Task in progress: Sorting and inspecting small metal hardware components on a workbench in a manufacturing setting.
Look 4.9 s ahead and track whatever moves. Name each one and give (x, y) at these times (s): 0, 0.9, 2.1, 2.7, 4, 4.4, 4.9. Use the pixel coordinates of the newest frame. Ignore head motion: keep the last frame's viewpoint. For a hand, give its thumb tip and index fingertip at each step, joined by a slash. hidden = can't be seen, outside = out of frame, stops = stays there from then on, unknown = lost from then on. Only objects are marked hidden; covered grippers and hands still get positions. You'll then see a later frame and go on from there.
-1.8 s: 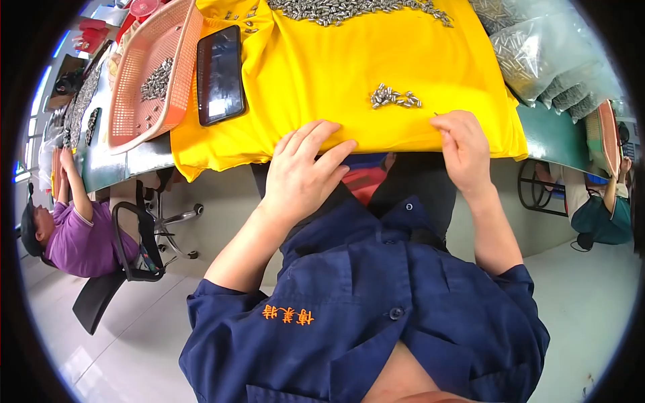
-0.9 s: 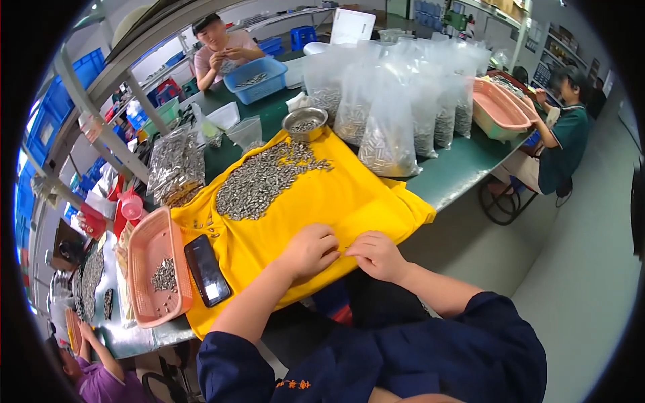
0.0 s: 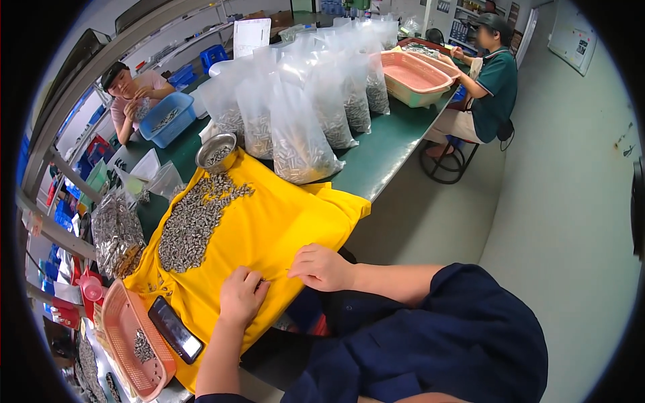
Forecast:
left hand: (266, 284)/(260, 280) (267, 280)/(262, 276) (274, 289)/(261, 285) (265, 280)/(253, 286) (204, 297)/(200, 288) (242, 288)/(241, 283) (256, 298)/(256, 291)
right hand: (303, 276)/(294, 276) (307, 265)/(300, 265) (308, 269)/(298, 269) (306, 269)/(296, 269) (304, 263)/(295, 265) unknown

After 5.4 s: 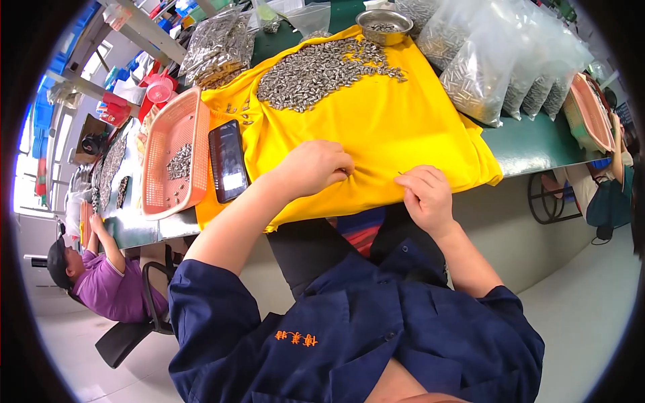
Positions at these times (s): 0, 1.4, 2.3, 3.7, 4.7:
thin metal gauge pin: (400, 173) hidden (407, 171) (424, 143) hidden
left hand: (343, 176)/(346, 170) (336, 166)/(334, 160) (344, 152)/(343, 148) (330, 103)/(332, 86) (351, 90)/(351, 84)
right hand: (409, 187)/(402, 181) (408, 188)/(402, 183) (412, 183)/(407, 179) (435, 155)/(426, 149) (394, 63)/(389, 59)

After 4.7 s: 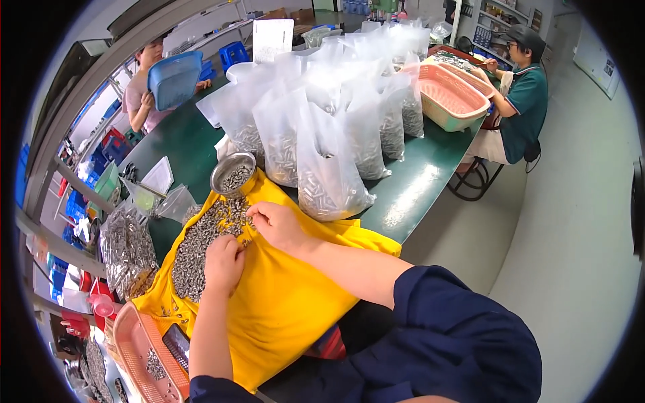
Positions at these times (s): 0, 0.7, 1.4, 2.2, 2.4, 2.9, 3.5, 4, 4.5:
left hand: (241, 253)/(237, 249) (235, 253)/(231, 242) (224, 261)/(225, 258) (241, 275)/(239, 267) (243, 275)/(241, 267) (245, 275)/(242, 268) (238, 273)/(238, 265) (237, 273)/(238, 265) (242, 270)/(243, 265)
right hand: (256, 216)/(251, 214) (253, 220)/(247, 217) (249, 231)/(244, 223) (247, 260)/(246, 259) (250, 264)/(249, 263) (250, 270)/(249, 266) (249, 259)/(250, 257) (248, 263)/(248, 263) (250, 265)/(248, 262)

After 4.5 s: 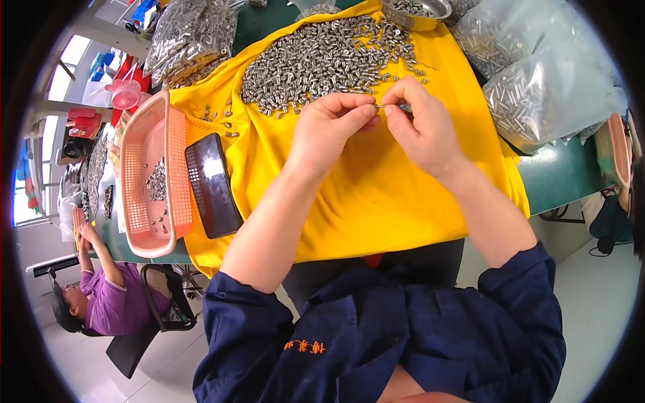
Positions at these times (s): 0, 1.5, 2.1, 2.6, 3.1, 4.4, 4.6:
thin metal gauge pin: (381, 107) (380, 103) (378, 111) (388, 99) (380, 106) (399, 83) (402, 80)
small metal sleeve: (375, 107) (388, 173) stops
small metal sleeve: hidden hidden hidden hidden (369, 106) (396, 168) (400, 177)
left hand: (368, 107)/(371, 101) (346, 103)/(351, 97) (364, 111)/(366, 104) (351, 110)/(354, 99) (357, 104)/(360, 96) (385, 166)/(389, 160) (357, 123)/(357, 115)
right hand: (389, 108)/(390, 104) (391, 102)/(387, 98) (388, 112)/(387, 108) (394, 104)/(395, 99) (390, 107)/(388, 103) (407, 84)/(404, 82) (411, 81)/(407, 78)

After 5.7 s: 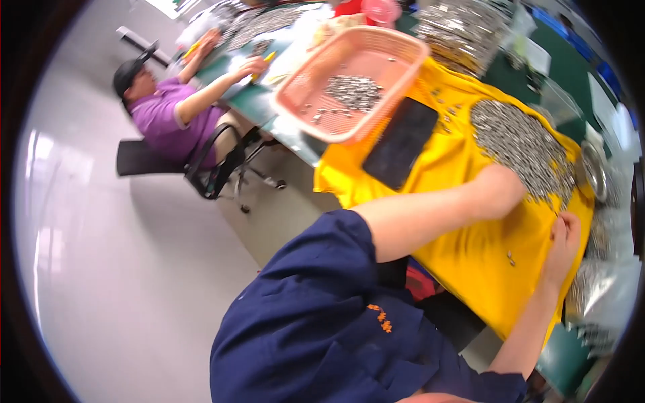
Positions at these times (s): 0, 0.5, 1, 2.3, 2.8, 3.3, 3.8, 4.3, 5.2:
thin metal gauge pin: (556, 214) (558, 211) (561, 218) (530, 212) (537, 214) (541, 215) (541, 213) (556, 208) (550, 210)
small metal sleeve: hidden hidden hidden hidden hidden (541, 213) (540, 211) (510, 254) (510, 254)
left hand: (505, 199)/(503, 198) (503, 197)/(502, 197) (513, 197)/(514, 195) (523, 212)/(525, 207) (520, 204)/(521, 199) (531, 203)/(535, 201) (530, 207)/(532, 205) (520, 197)/(524, 192) (507, 194)/(512, 192)
right hand: (558, 219)/(557, 215) (561, 217)/(559, 214) (560, 221)/(559, 217) (535, 220)/(537, 217) (540, 220)/(542, 218) (543, 219)/(544, 217) (548, 219)/(548, 216) (558, 215)/(557, 211) (552, 215)/(552, 212)

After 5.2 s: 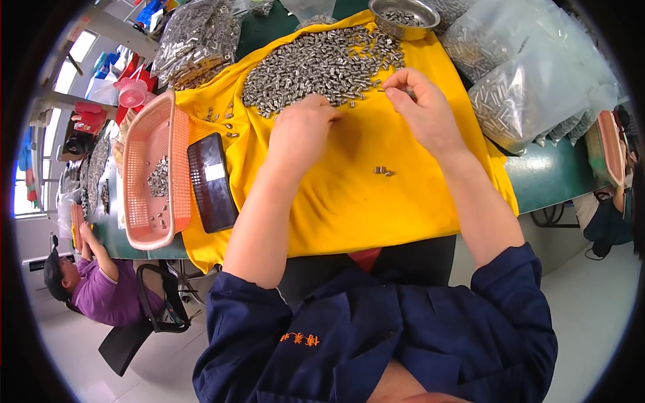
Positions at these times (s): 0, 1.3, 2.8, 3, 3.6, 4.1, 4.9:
thin metal gauge pin: (382, 91) (359, 111) (373, 111) (370, 109) hidden hidden hidden
left hand: (332, 121)/(337, 114) (343, 114)/(347, 105) (364, 114)/(365, 105) (363, 113)/(363, 104) (307, 82)/(306, 77) outside (314, 1)/outside
right hand: (389, 92)/(387, 89) (364, 114)/(367, 108) (380, 113)/(378, 108) (379, 111)/(378, 106) (429, 73)/(425, 68) (418, 70)/(417, 67) (415, 75)/(414, 73)

